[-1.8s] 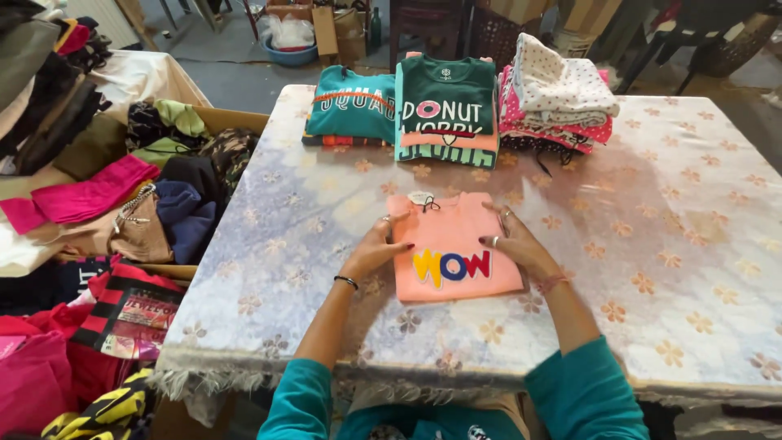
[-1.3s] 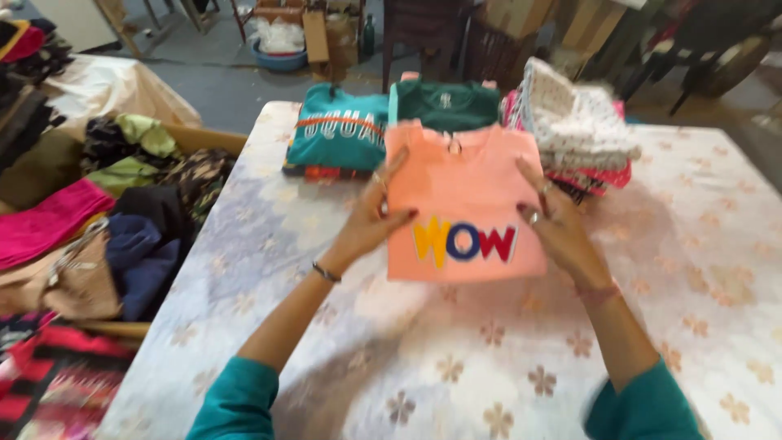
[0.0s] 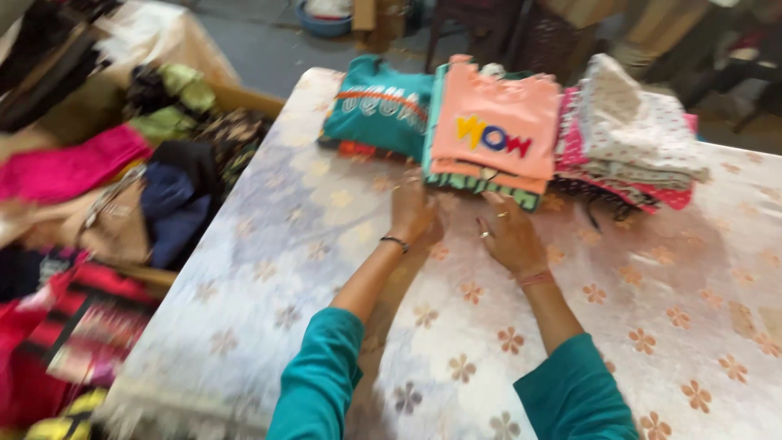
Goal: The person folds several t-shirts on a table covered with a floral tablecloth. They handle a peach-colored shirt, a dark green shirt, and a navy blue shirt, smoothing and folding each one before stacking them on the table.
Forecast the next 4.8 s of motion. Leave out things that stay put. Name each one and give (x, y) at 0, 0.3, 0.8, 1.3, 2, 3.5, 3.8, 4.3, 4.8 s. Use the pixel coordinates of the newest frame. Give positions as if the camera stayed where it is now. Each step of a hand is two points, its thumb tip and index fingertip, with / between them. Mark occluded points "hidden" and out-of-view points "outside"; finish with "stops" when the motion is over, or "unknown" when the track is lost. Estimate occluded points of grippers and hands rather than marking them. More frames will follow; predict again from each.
navy t-shirt with white lettering: hidden outside outside outside outside (441, 318) outside outside (543, 140)
yellow and black patterned garment: (67, 418) (67, 418) (67, 418) (67, 418) (13, 423) outside stops
left hand: (429, 189)/(421, 164) (426, 222)/(414, 197) (235, 232)/(209, 223) (129, 308)/(106, 285) outside (261, 150)/(280, 192) (494, 385)/(476, 329) (541, 368)/(519, 317) (368, 55)/(363, 45)
right hand: (480, 220)/(486, 193) (479, 249)/(476, 237) (482, 270)/(480, 249) (483, 267)/(481, 248) (481, 267)/(480, 248) (477, 316)/(495, 307) (510, 301)/(531, 307) (600, 316)/(629, 323) unknown

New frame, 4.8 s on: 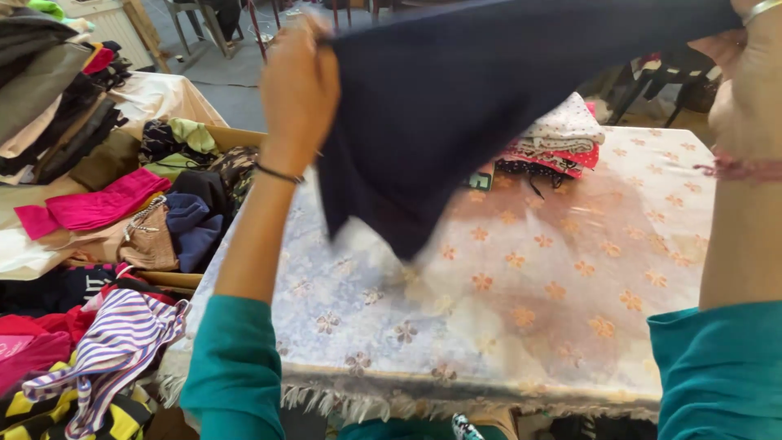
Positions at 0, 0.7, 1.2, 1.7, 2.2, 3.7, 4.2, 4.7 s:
navy t-shirt with white lettering: (452, 104) (428, 282) (459, 227) (472, 149) (445, 271) (413, 294) (441, 286) (433, 286)
left hand: (329, 60)/(325, 55) (465, 327)/(482, 301) (374, 205)/(387, 192) (363, 198)/(373, 183) (300, 347)/(321, 330) (416, 180)/(415, 173) (424, 223)/(416, 207) (361, 224)/(342, 208)

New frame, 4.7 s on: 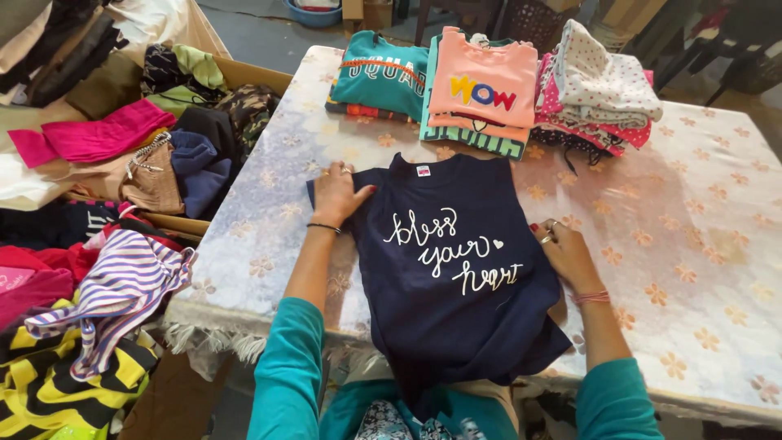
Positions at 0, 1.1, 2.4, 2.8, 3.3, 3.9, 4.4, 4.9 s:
navy t-shirt with white lettering: (455, 263) (441, 262) (439, 258) (435, 260) (441, 255) (405, 304) (488, 188) (461, 182)
left hand: (373, 187)/(354, 167) (334, 186)/(310, 176) (309, 159)/(320, 165) (318, 161)/(324, 166) (316, 160)/(320, 143) (167, 286)/(156, 257) (394, 42)/outside (389, 244)/(379, 209)
right hand: (536, 227)/(537, 233) (524, 231)/(531, 235) (374, 319)/(386, 305) (394, 307)/(398, 308) (392, 301)/(394, 288) (585, 402)/(593, 368) (662, 244)/(666, 236) (546, 272)/(555, 240)

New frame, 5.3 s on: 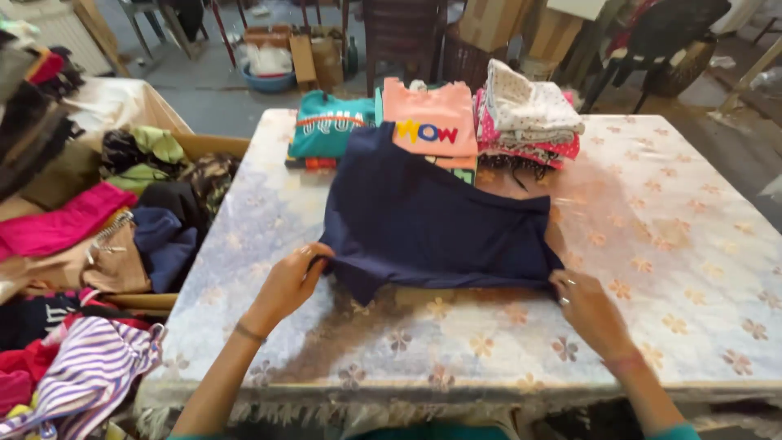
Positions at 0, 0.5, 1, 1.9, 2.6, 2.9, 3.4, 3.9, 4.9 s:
navy t-shirt with white lettering: (434, 226) (425, 248) (433, 258) (424, 247) (421, 238) (424, 239) (423, 252) (440, 240) (426, 227)
left hand: (322, 262)/(327, 253) (329, 188)/(319, 173) (331, 161)/(324, 152) (318, 140)/(304, 130) (304, 115)/(300, 88) (283, 176)/(304, 149) (296, 186)/(284, 172) (302, 159)/(296, 157) (366, 188)/(346, 162)
right hand: (559, 287)/(556, 277) (549, 212)/(563, 200) (525, 172)/(536, 165) (507, 153)/(504, 136) (525, 153)/(529, 148) (543, 175)/(540, 166) (541, 173)/(550, 164) (557, 163)/(571, 161) (515, 193)/(528, 168)

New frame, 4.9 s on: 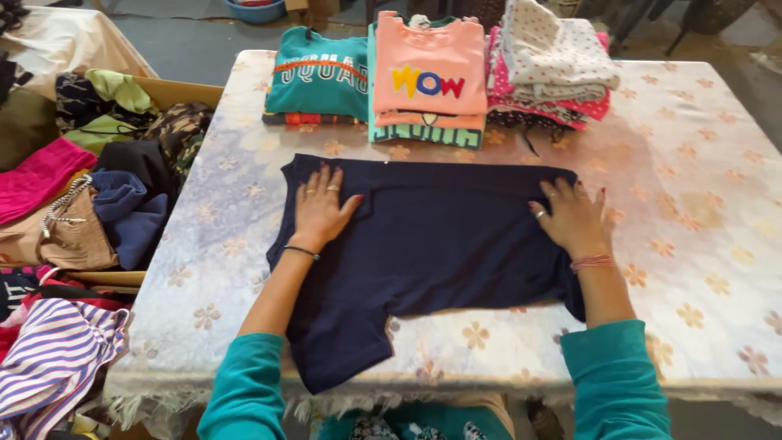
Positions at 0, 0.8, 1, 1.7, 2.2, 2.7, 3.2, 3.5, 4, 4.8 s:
navy t-shirt with white lettering: (428, 244) (439, 238) (443, 236) (439, 240) (438, 245) (430, 241) (432, 234) stops
left hand: (361, 199)/(339, 168) (351, 201)/(335, 175) (353, 202)/(336, 177) (508, 326)/(513, 290) (607, 319)/(620, 296) (607, 302)/(605, 292) (604, 312)/(611, 295) (614, 306)/(603, 295) (550, 163)/(533, 146) (571, 244)/(571, 221)
right hand: (530, 209)/(546, 180) (581, 207)/(589, 206) (605, 210)/(620, 215) (601, 214)/(611, 223) (585, 175)/(595, 178) (584, 194)/(589, 206) (592, 190)/(592, 179) (585, 192)/(580, 184) (572, 204)/(577, 173) (571, 200)/(563, 179)

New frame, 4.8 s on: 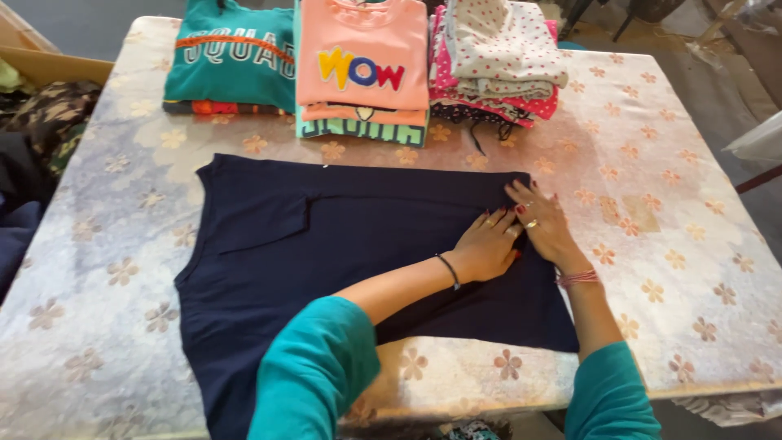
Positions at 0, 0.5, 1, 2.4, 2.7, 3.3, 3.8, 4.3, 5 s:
navy t-shirt with white lettering: (373, 251) (368, 269) (375, 287) (399, 255) (396, 259) (395, 263) (401, 252) (401, 263) (399, 260)
left hand: (514, 257)/(514, 232) (394, 393)/(397, 329) outside/(235, 407) (209, 323)/(200, 286) (213, 311)/(193, 283) (275, 239)/(267, 228) (234, 241)/(225, 228) (234, 324)/(210, 322) (203, 329)/(179, 318)
right hand: (514, 213)/(507, 189) (516, 263)/(529, 223) (571, 356)/(565, 343) (565, 277)/(580, 277) (571, 279)/(585, 284) (571, 277)/(575, 274) (572, 274)/(578, 278) (567, 283)/(574, 288) (565, 288)/(581, 284)

